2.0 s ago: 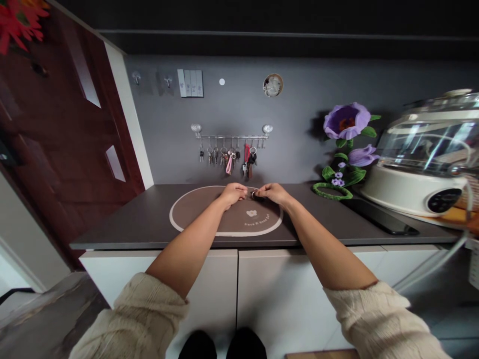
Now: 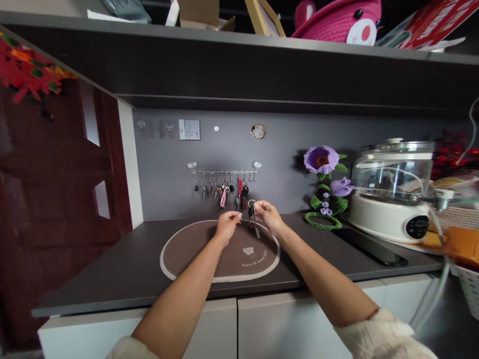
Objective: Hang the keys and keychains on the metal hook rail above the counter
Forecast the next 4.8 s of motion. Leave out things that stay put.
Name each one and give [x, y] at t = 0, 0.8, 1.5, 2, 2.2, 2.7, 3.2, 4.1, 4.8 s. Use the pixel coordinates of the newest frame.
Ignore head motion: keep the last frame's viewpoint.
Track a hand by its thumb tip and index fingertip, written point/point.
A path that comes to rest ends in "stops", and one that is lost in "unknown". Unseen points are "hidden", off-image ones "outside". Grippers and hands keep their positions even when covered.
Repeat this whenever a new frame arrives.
dark key bunch on large ring: [251, 209] [251, 190] [252, 196] [249, 192] stops
key with small red tag: [257, 232] [257, 232] [257, 232] [257, 232] [257, 232] [257, 232] [257, 232] [244, 227] [242, 225]
left hand: [242, 214]/[242, 215] [239, 214]/[240, 215] [239, 213]/[240, 214] [239, 213]/[239, 214] [238, 213]/[239, 213] [240, 220]/[240, 218] [238, 225]/[239, 224] [241, 221]/[241, 221] [241, 220]/[242, 219]
right hand: [255, 204]/[256, 207] [254, 181]/[254, 182] [252, 186]/[252, 187] [253, 190]/[253, 189] [254, 193]/[254, 191] [251, 217]/[250, 216] [252, 224]/[249, 222] [247, 218]/[247, 221] [246, 213]/[245, 216]

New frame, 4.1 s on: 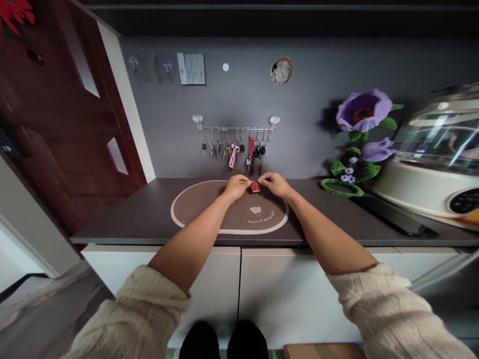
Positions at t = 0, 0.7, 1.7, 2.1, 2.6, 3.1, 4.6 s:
key with small red tag: [254, 186] [253, 185] [255, 179] [255, 179] [265, 169] [275, 150] [268, 148]
left hand: [252, 182]/[252, 182] [252, 182]/[254, 181] [253, 173]/[253, 175] [254, 174]/[253, 175] [253, 176]/[252, 176] [252, 177]/[252, 177] [234, 177]/[213, 144]
right hand: [258, 180]/[259, 184] [258, 174]/[257, 177] [258, 175]/[257, 175] [258, 174]/[258, 177] [268, 162]/[269, 166] [277, 141]/[278, 143] [256, 163]/[270, 139]

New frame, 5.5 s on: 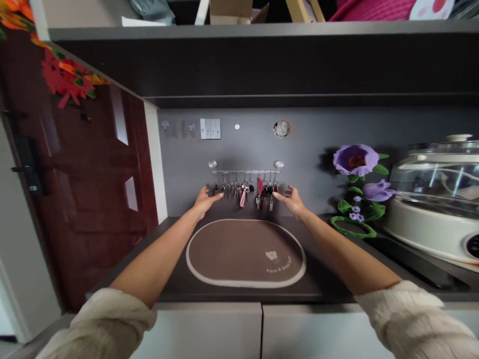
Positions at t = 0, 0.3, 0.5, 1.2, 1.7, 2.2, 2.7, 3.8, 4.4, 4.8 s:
pink loop keychain: [243, 196] [243, 196] [243, 196] [243, 196] [243, 196] [243, 196] [242, 196] [235, 240] stops
keys with brown patterned strap: [237, 192] [237, 192] [239, 191] [247, 185] [243, 194] [234, 239] [212, 238] stops
black-headed key on ring: [216, 189] [216, 189] [221, 186] [218, 177] [218, 179] hidden hidden hidden hidden hidden
keys with red strap: [260, 191] [260, 191] [259, 186] [264, 178] [268, 195] [282, 244] [266, 236] stops
round black key: [251, 188] [251, 188] [251, 188] [251, 188] [251, 188] [251, 188] [251, 187] hidden [240, 245] [240, 245]
black fob keychain with dark strap: [265, 192] [265, 192] [264, 188] [272, 176] [278, 202] [287, 253] hidden hidden [274, 251] [274, 251]
left hand: [222, 194]/[209, 186] [232, 188]/[220, 183] [239, 188]/[225, 182] [236, 176]/[225, 173] [233, 183]/[227, 178] [228, 230]/[222, 228] [222, 233]/[217, 232] [219, 224]/[213, 239] [208, 188]/[206, 208] [203, 196]/[202, 216]
right hand: [275, 193]/[287, 185] [261, 188]/[276, 182] [255, 187]/[277, 183] [267, 173]/[282, 168] [268, 192]/[275, 185] [265, 237]/[273, 233] [240, 189]/[251, 186] [229, 228]/[238, 233] [249, 186]/[254, 206] [258, 195]/[258, 215]

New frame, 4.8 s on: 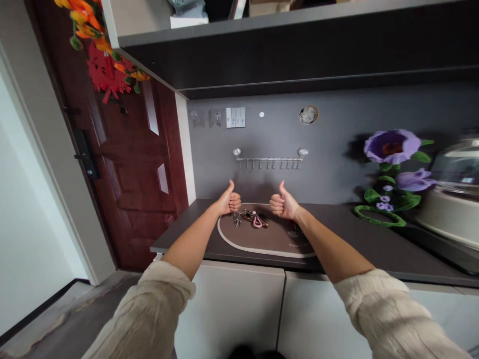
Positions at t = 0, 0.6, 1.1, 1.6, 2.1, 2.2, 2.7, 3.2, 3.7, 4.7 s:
black-headed key on ring: hidden hidden hidden [236, 210] [237, 205] [237, 204] [240, 201] [241, 174] stops
left hand: [231, 181]/[230, 199] [236, 203]/[235, 202] [237, 212]/[234, 215] [237, 207]/[236, 209] [237, 199]/[236, 201] [238, 198]/[237, 200] [238, 195]/[238, 197] [237, 198]/[237, 202] stops
right hand: [282, 182]/[282, 200] [242, 203]/[243, 203] [239, 210]/[240, 213] [239, 210]/[240, 212] [240, 201]/[240, 202] [240, 200]/[241, 201] [243, 196]/[244, 197] [244, 170]/[243, 171] [242, 168]/[240, 168] unknown

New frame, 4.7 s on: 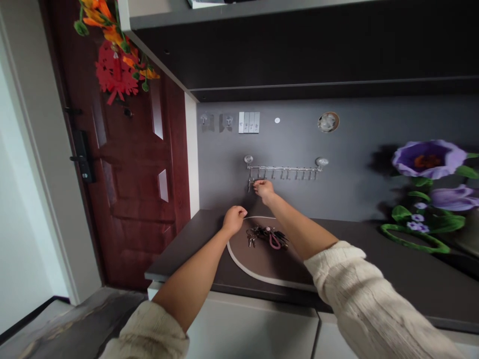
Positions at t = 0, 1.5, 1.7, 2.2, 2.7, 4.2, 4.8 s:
keys with brown patterned strap: [255, 236] [255, 236] [254, 235] [256, 230] [257, 225] [264, 193] [259, 193]
left hand: [246, 212]/[247, 215] [252, 228]/[248, 231] [251, 225]/[247, 228] [250, 215]/[247, 219] [249, 208]/[248, 213] [250, 209]/[252, 213] [250, 209]/[252, 214]

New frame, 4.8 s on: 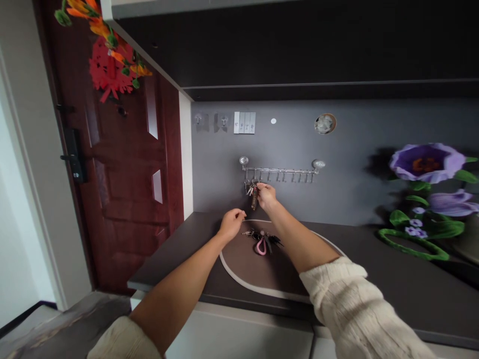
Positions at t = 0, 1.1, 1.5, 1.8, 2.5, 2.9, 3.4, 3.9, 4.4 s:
small silver key bunch: [249, 233] [249, 233] [249, 233] [250, 231] [252, 220] [252, 222] [256, 218] [260, 218] [259, 221]
left hand: [244, 212]/[247, 217] [249, 224]/[248, 226] [252, 228]/[249, 230] [251, 224]/[250, 226] [250, 215]/[250, 216] [251, 218]/[253, 218] [251, 213]/[252, 211] [254, 213]/[256, 215] [249, 212]/[251, 212]
right hand: [257, 185]/[258, 184] [258, 220]/[257, 218] [257, 228]/[256, 226] [257, 228]/[256, 226] [255, 219]/[255, 219] [256, 218]/[255, 218] [259, 213]/[258, 214] [259, 211]/[258, 210] [262, 212]/[264, 211]

